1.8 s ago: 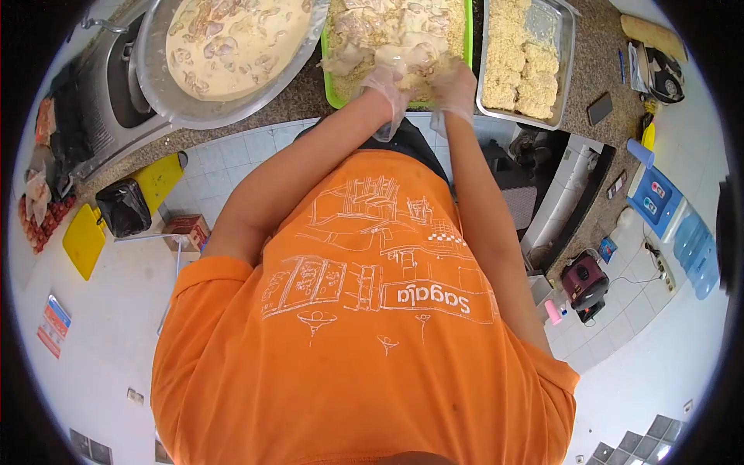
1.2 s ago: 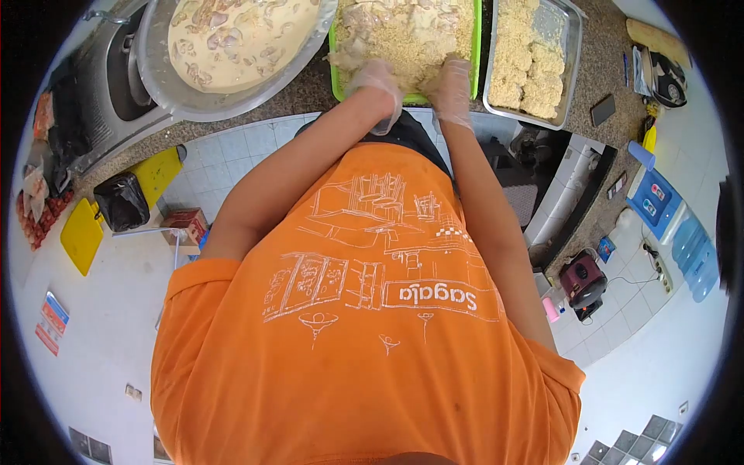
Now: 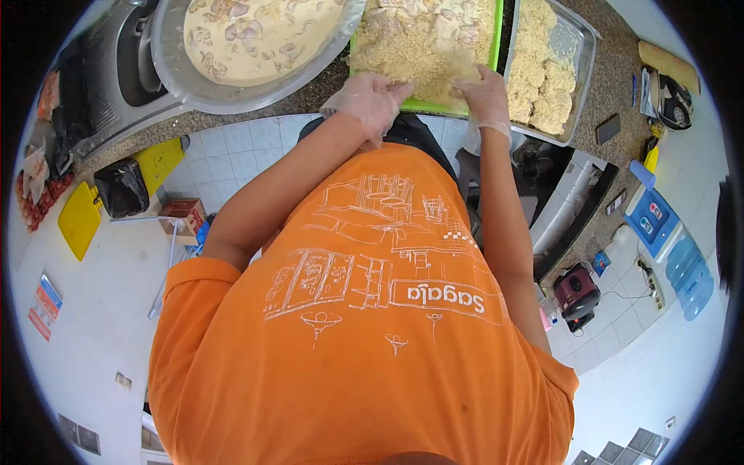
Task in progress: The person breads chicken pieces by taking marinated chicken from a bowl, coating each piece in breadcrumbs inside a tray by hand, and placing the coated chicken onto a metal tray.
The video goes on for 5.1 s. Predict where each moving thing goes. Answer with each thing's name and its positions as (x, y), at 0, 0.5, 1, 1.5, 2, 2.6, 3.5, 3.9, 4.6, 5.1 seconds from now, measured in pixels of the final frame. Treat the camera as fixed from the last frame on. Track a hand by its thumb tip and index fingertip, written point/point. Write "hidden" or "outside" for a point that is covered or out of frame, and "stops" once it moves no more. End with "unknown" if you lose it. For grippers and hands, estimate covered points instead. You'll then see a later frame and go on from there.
breaded chicken piece: hidden hidden hidden (420, 92) (413, 76) (445, 83) (445, 89) (448, 95) (444, 85) (521, 76)
left hand: (400, 94)/(393, 90) (364, 78)/(372, 51) (386, 99)/(399, 70) (393, 102)/(386, 90) (400, 76)/(397, 73) (385, 65)/(381, 63) (420, 94)/(418, 60) (417, 104)/(418, 73) (380, 98)/(389, 77) (422, 72)/(409, 55)
right hand: (451, 78)/(464, 65) (388, 76)/(379, 57) (414, 100)/(421, 84) (431, 99)/(441, 99) (422, 75)/(424, 71) (471, 85)/(486, 73) (436, 89)/(453, 74) (431, 108)/(434, 103) (451, 96)/(449, 87) (536, 80)/(532, 63)

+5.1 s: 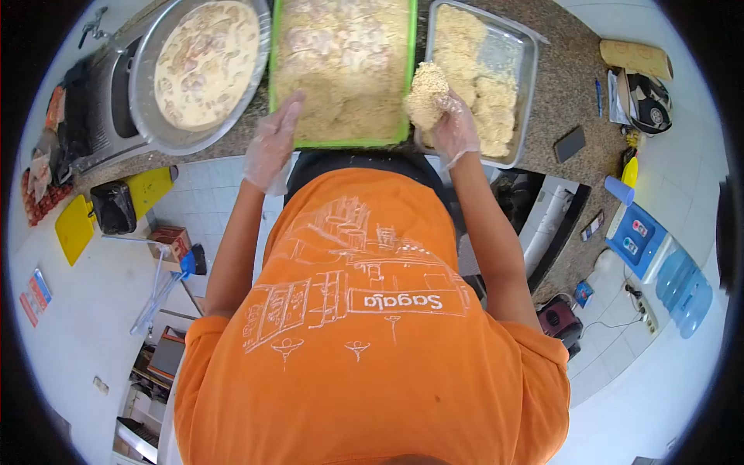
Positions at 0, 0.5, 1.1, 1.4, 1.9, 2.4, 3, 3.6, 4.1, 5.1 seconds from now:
breaded chicken piece: (425, 95) (495, 82) stops
breaded chicken piece: hidden hidden hidden (315, 105) (313, 103) (348, 88) (498, 53) (495, 63) stops
left hand: (300, 110)/(299, 96) (319, 124)/(313, 114) (312, 126)/(303, 116) (303, 115)/(304, 101) (280, 131)/(294, 110) (266, 123)/(276, 105) (296, 122)/(299, 107) (315, 135)/(307, 133) (300, 101)/(299, 73) (290, 130)/(288, 117)
right hand: (438, 95)/(436, 78) (504, 89)/(496, 80) (346, 123)/(351, 115) (331, 110)/(340, 101) (319, 111)/(339, 102) (369, 72)/(358, 63) (505, 56)/(499, 40) (368, 127)/(372, 112) (339, 111)/(353, 81) (319, 113)/(319, 100)

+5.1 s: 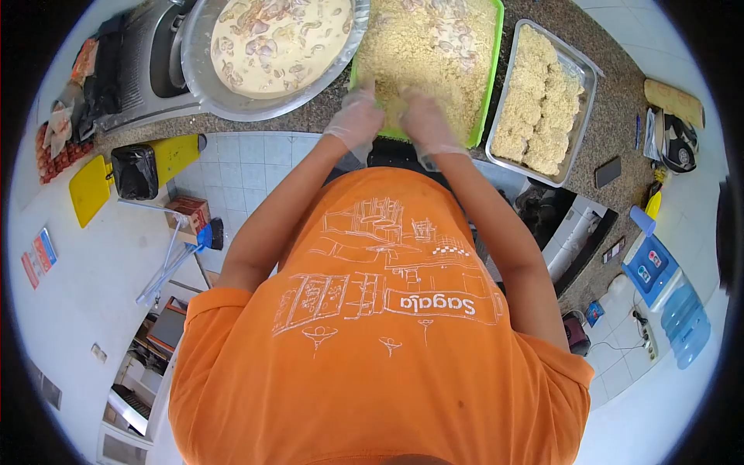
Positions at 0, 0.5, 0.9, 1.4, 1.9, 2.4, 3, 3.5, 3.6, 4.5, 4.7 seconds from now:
left hand: (372, 115)/(369, 102) (389, 79)/(395, 50) (387, 95)/(402, 67) (387, 94)/(401, 67) (397, 79)/(389, 63) (399, 88)/(391, 80) (413, 110)/(412, 91) (384, 113)/(380, 98) (387, 125)/(380, 120) (395, 119)/(397, 111) (389, 97)/(392, 82)
right hand: (406, 105)/(405, 92) (424, 100)/(425, 74) (421, 120)/(429, 89) (422, 127)/(429, 121) (417, 106)/(435, 89) (441, 110)/(449, 97) (424, 106)/(431, 91) (442, 122)/(441, 110) (435, 125)/(436, 115) (417, 114)/(423, 100) (444, 112)/(452, 95)

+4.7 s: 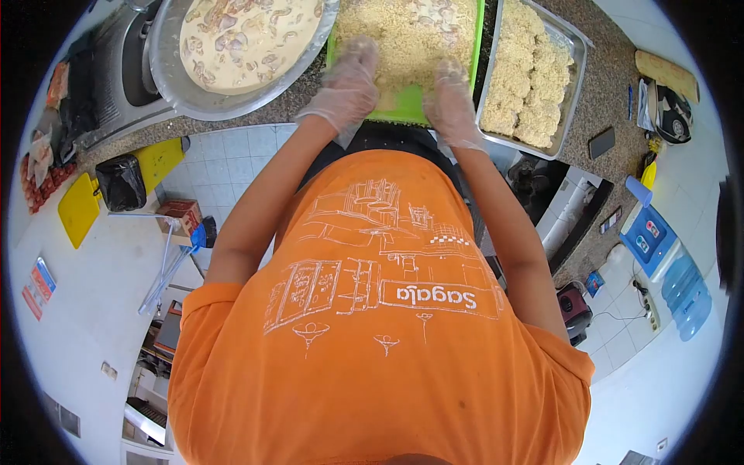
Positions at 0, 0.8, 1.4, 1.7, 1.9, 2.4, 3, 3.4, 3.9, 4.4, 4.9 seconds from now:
breaded chicken piece: hidden hidden (410, 76) (413, 70) (413, 64) (470, 69) (564, 44) stops
breaded chicken piece: hidden hidden hidden hidden hidden (377, 61) (377, 61) (386, 65) (409, 64) (512, 118) (509, 115)
left hand: (368, 78)/(370, 62) (390, 83)/(384, 51) (377, 98)/(375, 87) (361, 102)/(369, 86) (354, 106)/(360, 83) (367, 104)/(363, 77) (393, 100)/(380, 77) (366, 76)/(365, 68) (352, 77)/(357, 57) (347, 84)/(349, 62) (361, 87)/(363, 65)
right hand: (428, 89)/(436, 71) (425, 80)/(423, 60) (424, 86)/(421, 85) (421, 77)/(417, 69) (431, 69)/(424, 53) (487, 68)/(480, 54) (562, 54)/(558, 44) (401, 73)/(412, 64) (412, 58)/(413, 53) (509, 123)/(509, 98) (511, 122)/(509, 115)

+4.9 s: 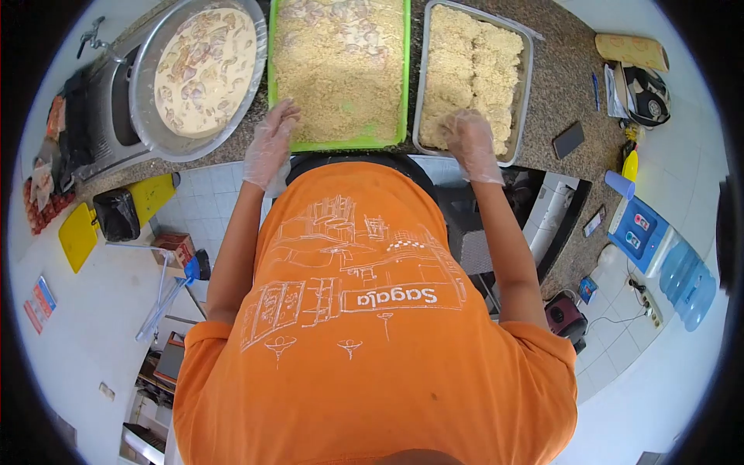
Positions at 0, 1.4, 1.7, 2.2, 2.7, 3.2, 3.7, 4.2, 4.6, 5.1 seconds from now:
left hand: (291, 122)/(292, 103) (327, 106)/(321, 79) (298, 92)/(283, 62) (331, 99)/(333, 80) (321, 114)/(320, 97) (303, 77)/(312, 55) (302, 95)/(316, 73) (306, 87)/(309, 84) (299, 80)/(302, 68) (337, 129)/(328, 113)
right hand: (448, 133)/(447, 126) (327, 101)/(340, 83) (349, 91)/(362, 69) (339, 91)/(344, 83) (341, 106)/(337, 98) (342, 86)/(336, 58) (340, 114)/(348, 99) (348, 90)/(345, 84) (358, 61)/(361, 40) (344, 115)/(353, 104)

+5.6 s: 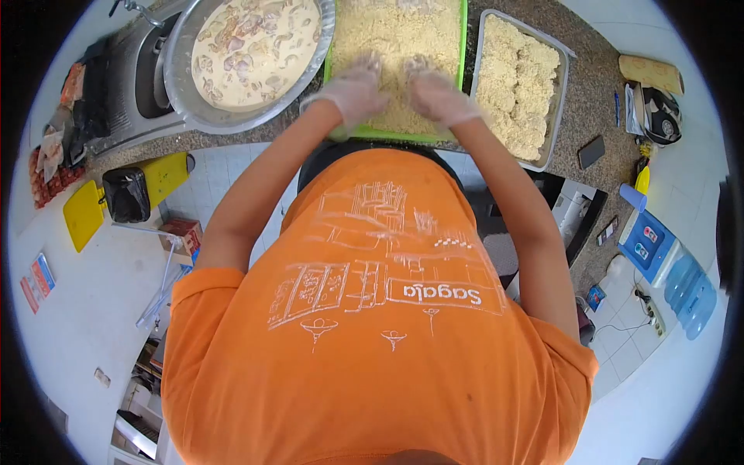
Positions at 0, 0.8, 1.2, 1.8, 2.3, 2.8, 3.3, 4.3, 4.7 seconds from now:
breaded chicken piece: (416, 72) (419, 70) (455, 84) (497, 102) stops
breaded chicken piece: (367, 70) hidden hidden (374, 73) (374, 58) (449, 74) (500, 78) (501, 62) (501, 62)
left hand: (381, 100)/(368, 78) (379, 98)/(370, 79) (354, 102)/(347, 85) (363, 108)/(357, 90) (363, 76)/(360, 63) (350, 94)/(359, 75) (353, 107)/(354, 89) (376, 33)/(368, 8) (363, 83)/(357, 51)
right hand: (415, 89)/(415, 87) (422, 82)/(413, 62) (475, 72)/(457, 68) (500, 101)/(498, 92) (375, 62)/(392, 57) (456, 67)/(452, 62) (503, 83)/(505, 68) (409, 37)/(430, 16) (418, 88)/(434, 68)

